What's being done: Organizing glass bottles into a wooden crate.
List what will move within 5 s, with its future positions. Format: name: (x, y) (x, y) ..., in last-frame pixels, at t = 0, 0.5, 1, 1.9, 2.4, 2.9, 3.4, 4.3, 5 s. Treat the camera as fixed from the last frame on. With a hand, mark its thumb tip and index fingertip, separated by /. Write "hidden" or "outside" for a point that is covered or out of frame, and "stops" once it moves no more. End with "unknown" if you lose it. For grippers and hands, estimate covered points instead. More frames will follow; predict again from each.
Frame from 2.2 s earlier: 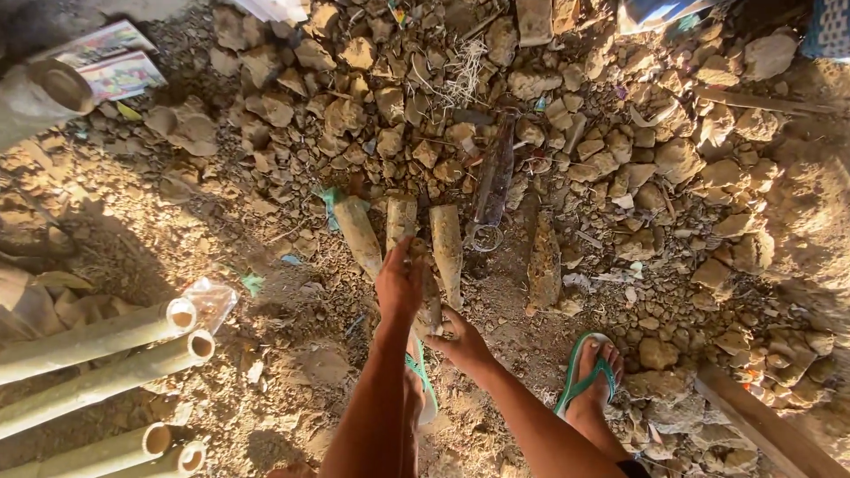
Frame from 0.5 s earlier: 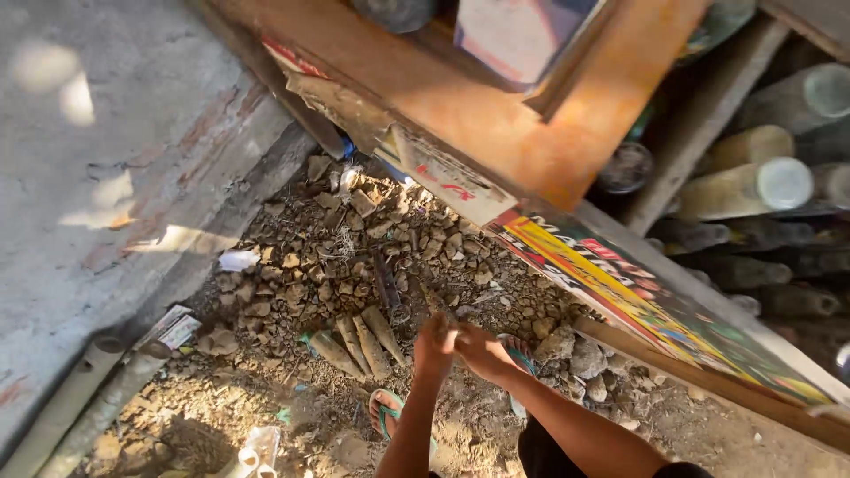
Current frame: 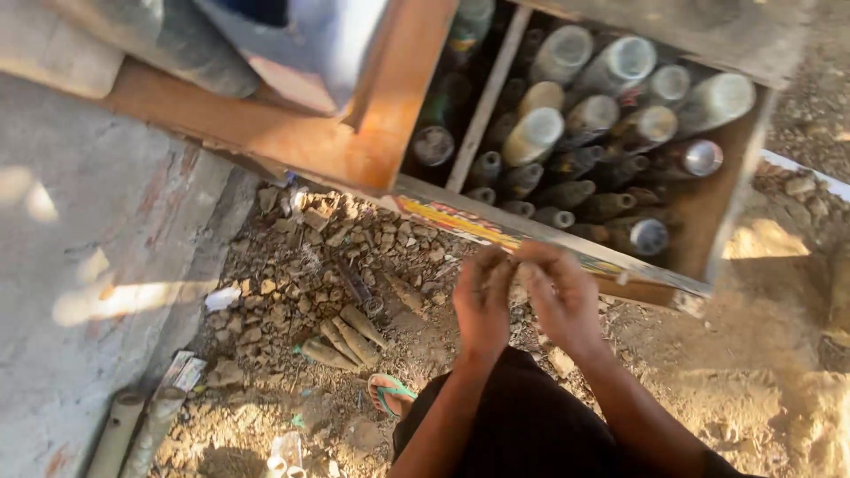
mud-crusted clear glass bottle: (637, 236) (637, 236) (653, 229) (645, 242) (734, 238) (620, 274) (435, 340) (362, 370) (357, 368)
left hand: (503, 263)/(499, 247) (660, 240)/(656, 213) (671, 246)/(662, 219) (618, 253)/(621, 220) (596, 181)/(584, 181) (540, 198)/(541, 206) (373, 270)/(391, 268) (308, 366)/(306, 365) (314, 354)/(305, 353)
right hand: (528, 270)/(524, 251) (652, 219)/(676, 198) (653, 241)/(677, 213) (643, 251)/(663, 222) (718, 268)/(763, 205) (635, 349)/(666, 288) (448, 421)/(421, 405) (385, 395)/(379, 357) (367, 388)/(362, 356)

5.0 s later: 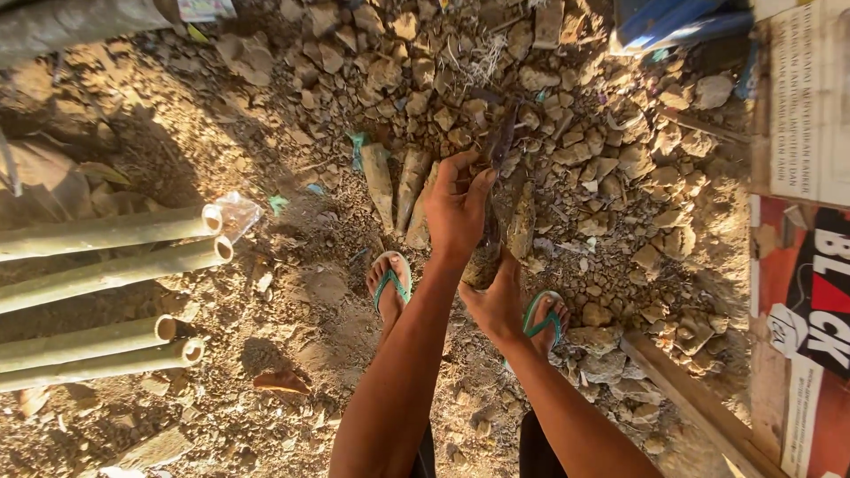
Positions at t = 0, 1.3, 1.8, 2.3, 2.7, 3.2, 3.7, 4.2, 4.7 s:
mud-crusted clear glass bottle: (483, 246) (438, 236) (443, 233) (450, 231) (454, 247) stops
left hand: (488, 173)/(474, 155) (437, 165)/(427, 153) (447, 174)/(436, 151) (446, 203)/(430, 168) (460, 245)/(439, 213) (514, 322)/(497, 298) outside outside outside
right hand: (463, 280)/(504, 240) (425, 263)/(445, 244) (413, 255)/(443, 243) (440, 258)/(462, 241) (472, 273)/(490, 250) (575, 331)/(592, 299) outside outside outside

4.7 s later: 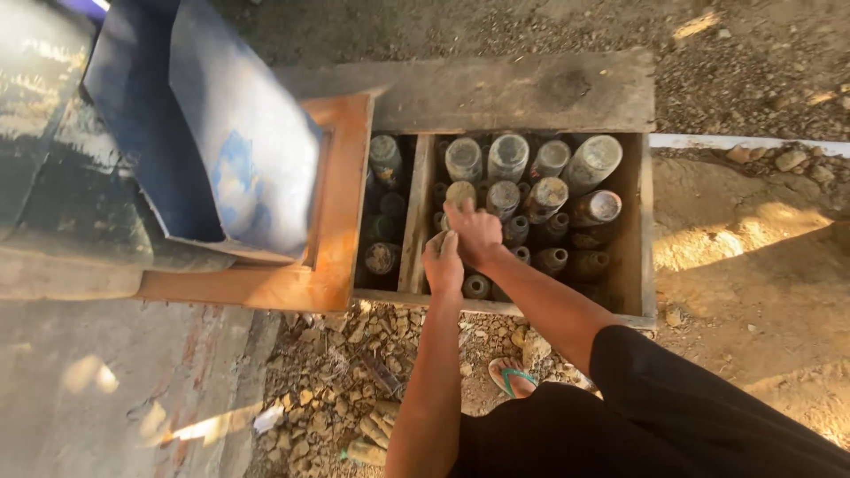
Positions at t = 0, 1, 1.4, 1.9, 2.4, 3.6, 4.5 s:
pale dusty glass bottle: (452, 223) (439, 212) (416, 270) (395, 368) (409, 418) (414, 407) (419, 407)
left hand: (452, 232)/(451, 231) (411, 226)/(414, 227) (387, 222)/(402, 216) (331, 338)/(327, 322) (372, 426)/(358, 426) (385, 409)/(378, 409) (397, 403)/(387, 398)
right hand: (454, 235)/(451, 203) (433, 226)/(429, 185) (396, 334)/(370, 296) (432, 423)/(417, 367) (441, 429)/(429, 397) (429, 385)/(439, 392) (436, 387)/(445, 401)

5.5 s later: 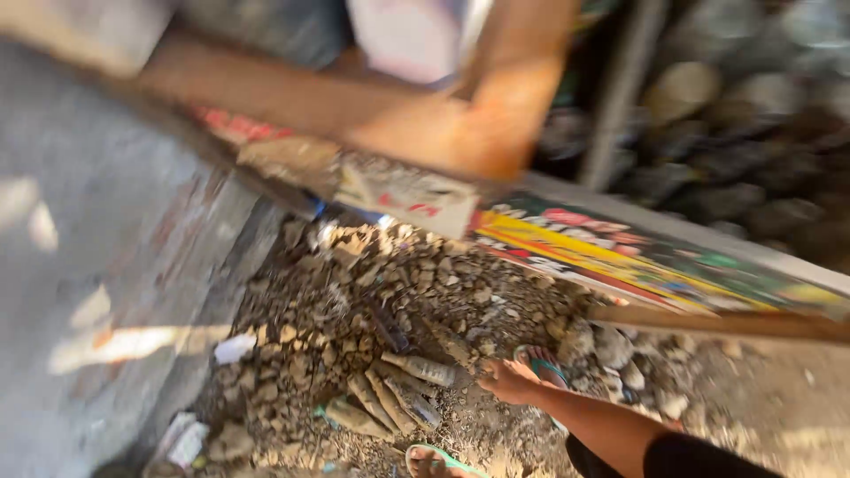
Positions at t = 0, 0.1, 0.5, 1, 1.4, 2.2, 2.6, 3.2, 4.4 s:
mud-streaked brownish glass bottle: (760, 104) (760, 104) (760, 104) (760, 104) (790, 157) (841, 138) outside (807, 232) (405, 432)
right hand: (479, 382)/(486, 367) (491, 385)/(494, 370) (649, 360)/(626, 322) outside (824, 169)/outside outside outside outside (435, 451)/(424, 415)

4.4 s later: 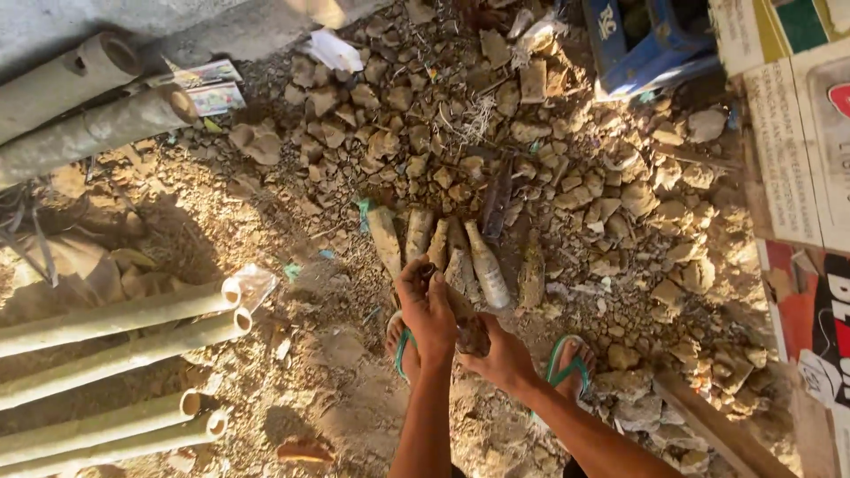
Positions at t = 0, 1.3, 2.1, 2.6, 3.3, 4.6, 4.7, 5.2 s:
mud-streaked brownish glass bottle: (458, 316) (452, 299) (396, 300) (363, 301) stops
left hand: (438, 276)/(424, 262) (443, 242)/(427, 225) (416, 271)/(394, 247) (440, 337)/(419, 318) outside outside outside outside
right hand: (464, 357)/(478, 314) (442, 326)/(461, 308) (435, 318)/(452, 301) (491, 336)/(508, 313) outside outside outside unknown

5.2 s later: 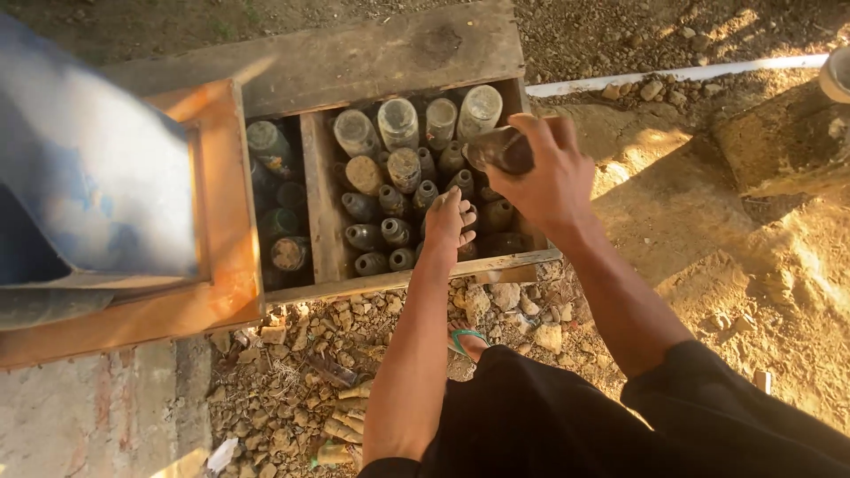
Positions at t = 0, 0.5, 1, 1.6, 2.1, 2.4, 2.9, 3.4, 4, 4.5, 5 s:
dark brown glass bottle: (499, 150) (464, 226) (351, 295) (314, 441) outside (357, 477) (362, 435) (368, 401) (359, 391) (359, 391) hidden
left hand: (455, 190)/(456, 192) (390, 162)/(420, 167) (312, 229)/(312, 206) (301, 430)/(276, 419) (332, 477)/outside (357, 470)/outside (392, 429)/(371, 433) (401, 397)/(388, 396) (409, 414)/(400, 418) (403, 414)/(396, 416) (361, 377)/(363, 379)
right hand: (493, 172)/(516, 122) (484, 272)/(520, 235) (382, 346)/(402, 282) (377, 445)/(369, 401) (395, 472)/(380, 449) (409, 463)/(394, 440) (407, 445)/(405, 422) (400, 403)/(399, 391) (399, 399)/(397, 376) (401, 406)/(396, 388) unknown

